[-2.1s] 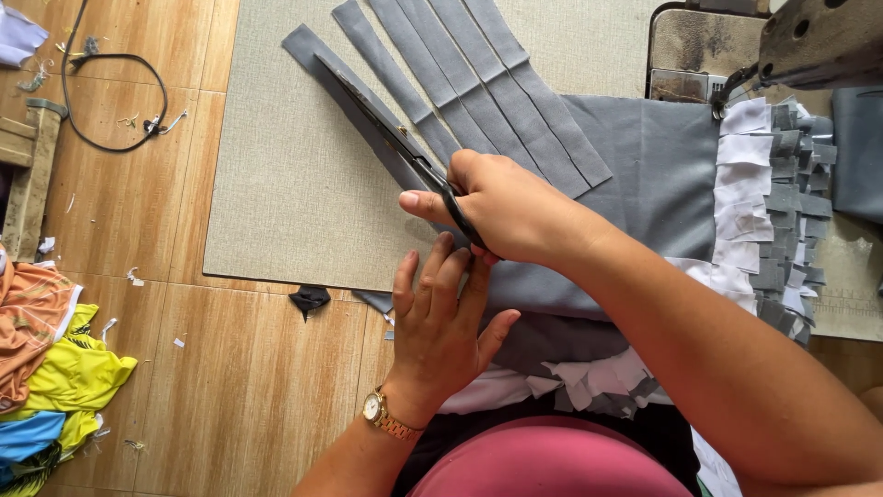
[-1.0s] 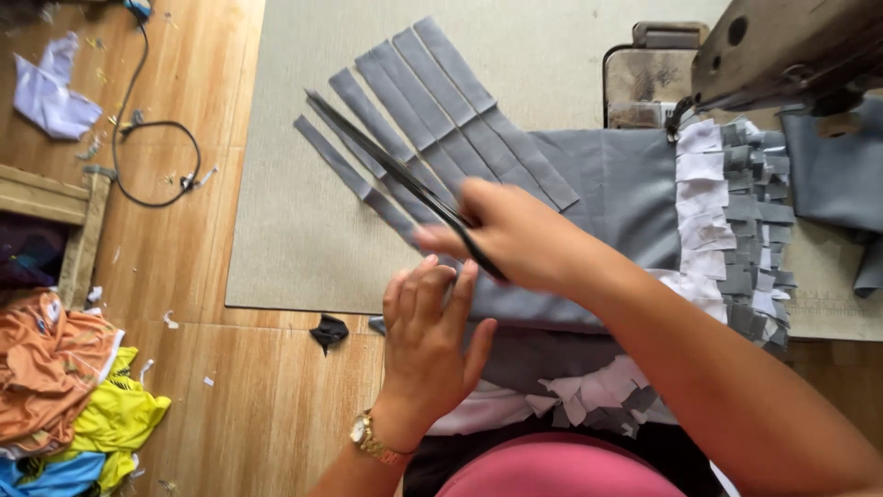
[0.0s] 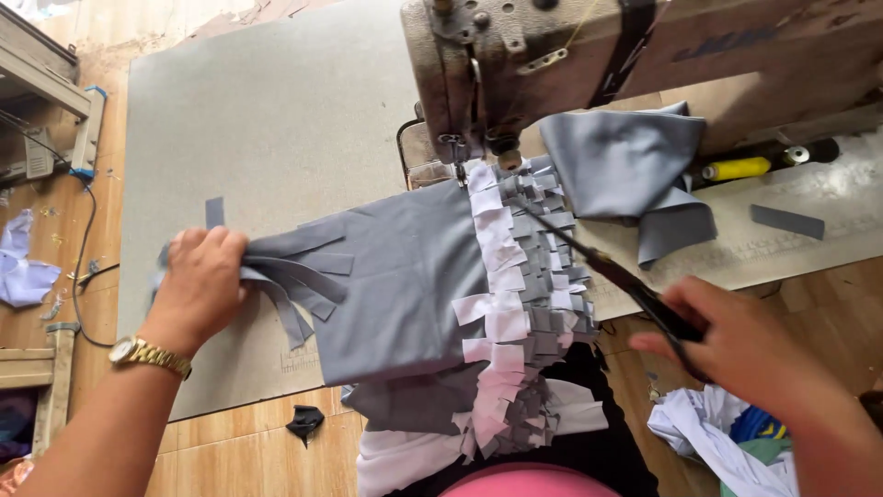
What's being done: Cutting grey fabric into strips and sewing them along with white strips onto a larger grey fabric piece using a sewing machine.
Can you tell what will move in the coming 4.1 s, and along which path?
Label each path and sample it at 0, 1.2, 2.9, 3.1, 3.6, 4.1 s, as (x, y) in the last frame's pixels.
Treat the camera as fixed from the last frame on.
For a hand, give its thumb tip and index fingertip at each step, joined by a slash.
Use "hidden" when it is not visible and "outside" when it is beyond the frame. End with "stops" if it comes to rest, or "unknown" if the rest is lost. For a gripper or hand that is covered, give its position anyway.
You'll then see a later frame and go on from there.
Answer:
large black scissors: (610, 269) outside (831, 286) (809, 286) (784, 228) (790, 210)
bunch of grey fabric strips: (255, 265) (684, 192) (655, 154) stops
short grey fabric strip: (788, 222) (788, 222) (788, 222) (788, 222) (734, 330) (464, 261)
left hand: (242, 281)/(245, 260) (668, 147)/(674, 129) (732, 251)/(768, 260) (771, 244)/(783, 257) (702, 311)/(711, 315) (472, 269)/(474, 252)
right hand: (635, 346)/(668, 328) outside outside outside outside/(855, 204) (694, 238)/(681, 211)

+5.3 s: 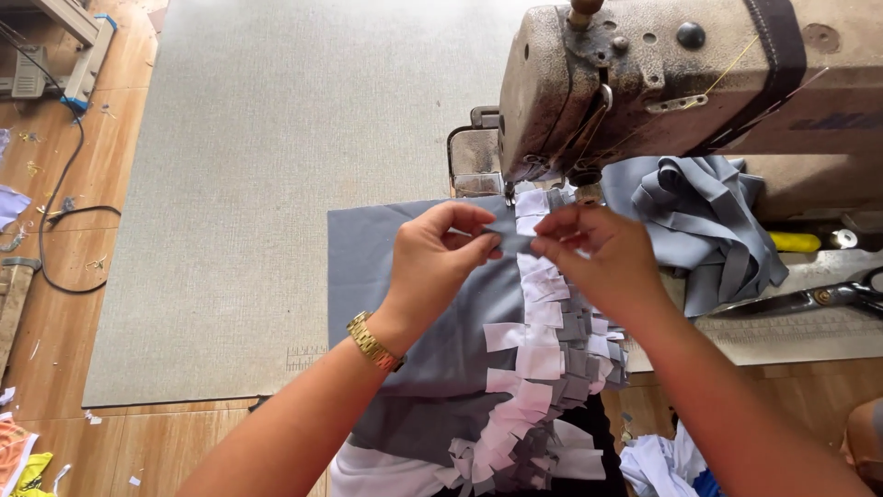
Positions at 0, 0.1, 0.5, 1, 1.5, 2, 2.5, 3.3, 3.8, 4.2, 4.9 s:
short grey fabric strip: (513, 237) (517, 223) (514, 214) (515, 216) (516, 215) (514, 216) (518, 216) (519, 216) (524, 199) (518, 207) (516, 209)
left hand: (495, 240)/(494, 218) (500, 223)/(497, 205) (498, 214)/(495, 211) (496, 221)/(502, 220) (494, 216)/(497, 208) (494, 216)/(488, 207) (491, 225)/(490, 223) (491, 224)/(496, 219) (488, 215)/(502, 214) (490, 220)/(505, 222) (493, 208)/(498, 204)
right hand: (533, 248)/(541, 231) (534, 228)/(541, 217) (521, 212)/(534, 202) (535, 218)/(534, 207) (534, 209)/(534, 200) (540, 223)/(542, 207) (545, 236)/(546, 225) (548, 224)/(545, 220) (539, 204)/(553, 215) (514, 234)/(534, 208) (535, 218)/(542, 221)

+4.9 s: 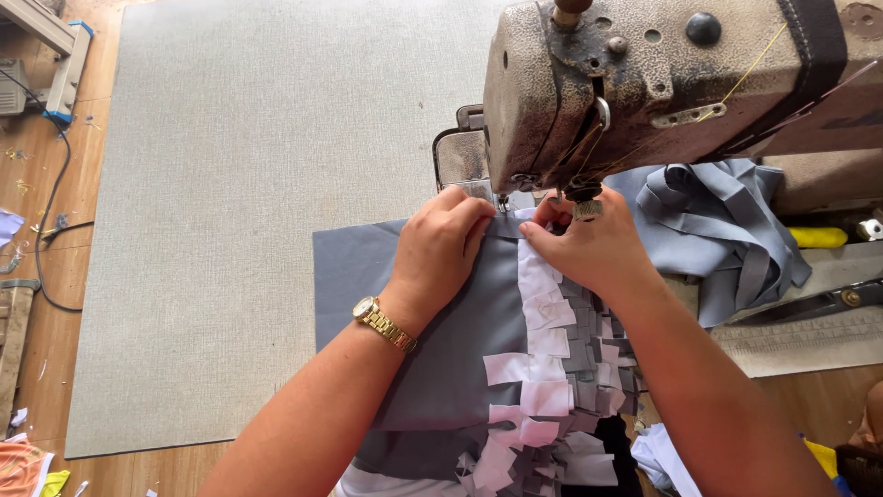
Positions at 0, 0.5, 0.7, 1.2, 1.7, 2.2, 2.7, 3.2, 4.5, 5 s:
short grey fabric strip: (508, 225) (507, 222) (506, 224) (527, 221) (511, 218) (509, 222) (509, 223) (510, 219) (505, 209) (495, 203)
left hand: (485, 220)/(489, 215) (487, 219)/(485, 209) (483, 239)/(488, 229) (497, 286)/(507, 239) (491, 280)/(502, 235) (489, 278)/(497, 228) (486, 277)/(499, 236) (485, 276)/(498, 237) (482, 260)/(494, 225) (482, 250)/(490, 213)
right hand: (530, 227)/(538, 231) (537, 217)/(545, 226) (538, 216)/(546, 225) (553, 232)/(557, 211) (527, 261)/(513, 227) (526, 259)/(515, 226) (530, 262)/(520, 227) (533, 251)/(520, 226) (533, 240)/(516, 211) unknown

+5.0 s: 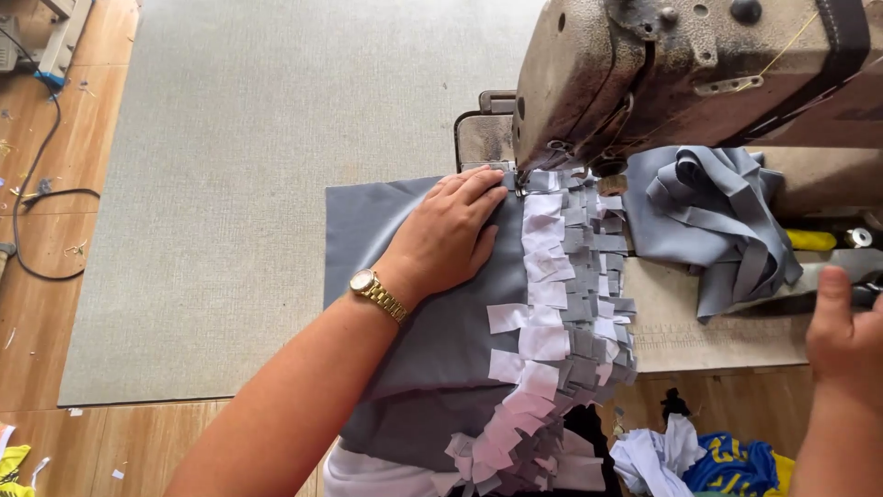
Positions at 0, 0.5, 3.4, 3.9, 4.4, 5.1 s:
large black scissors: (797, 302) (797, 302) (797, 302) (835, 441) (559, 362) (517, 266)
left hand: (497, 224)/(507, 189) (497, 223)/(507, 188) (488, 154)/(516, 154) (491, 160)/(492, 153) stops

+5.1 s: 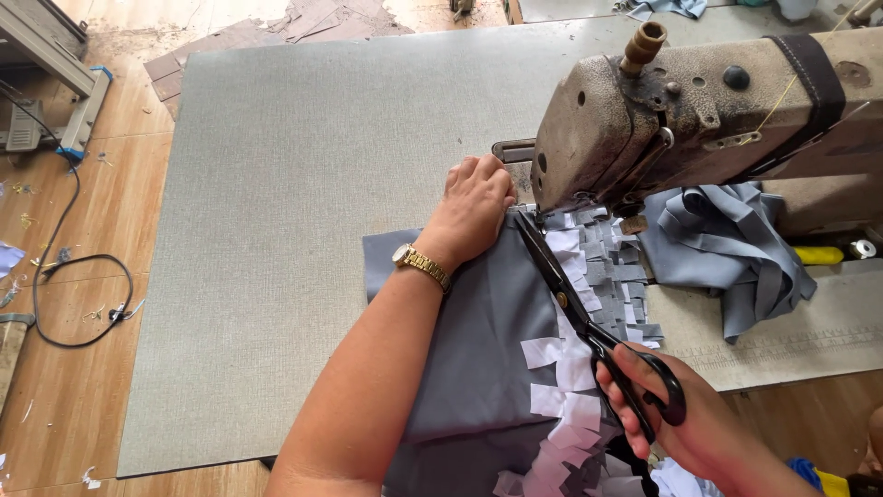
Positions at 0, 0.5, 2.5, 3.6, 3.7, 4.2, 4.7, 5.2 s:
large black scissors: (566, 301) (564, 301) (855, 325) (882, 334) stops
short grey fabric strip: (524, 217) (525, 219) (548, 227) stops
large grey fabric with grey and white fringe: (515, 348) (515, 348) (515, 348) (505, 362) (505, 364) (502, 360) (514, 362) (542, 380)
left hand: (509, 198)/(507, 198) (511, 198)/(510, 199) (510, 324)/(531, 268) (319, 247)/(248, 224) (398, 253)/(365, 202) (245, 240)/(199, 224) (428, 449)/(402, 418) (409, 404)/(424, 384)
right hand: (618, 343)/(601, 377) (613, 338)/(598, 370) (882, 332)/(882, 291) (592, 496)/(577, 461) (579, 492)/(566, 458) (604, 480)/(596, 466) (601, 473)/(584, 458) (678, 477)/(660, 450)

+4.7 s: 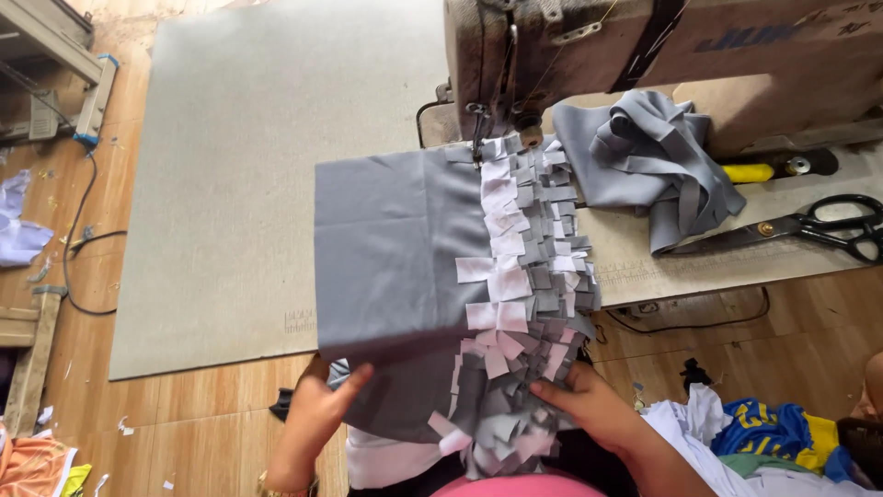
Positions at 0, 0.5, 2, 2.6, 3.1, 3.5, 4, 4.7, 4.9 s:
long grey fabric strip: hidden hidden hidden (701, 187) (639, 296) (497, 290) (431, 260) (431, 263) (414, 269)
left hand: (366, 365)/(350, 344) (318, 307)/(334, 292) (422, 263)/(408, 211) (588, 299)/(539, 219) (638, 358)/(605, 242) (421, 309)/(446, 319) (360, 271)/(361, 292) (429, 275)/(424, 233) (447, 258)/(459, 267)
right hand: (533, 387)/(523, 377) (561, 363)/(548, 341) (564, 321)/(574, 258) (681, 185)/(695, 176) (651, 294)/(657, 283) (587, 279)/(585, 283) (542, 258)/(528, 244) (508, 284)/(502, 270) (510, 301)/(495, 293)

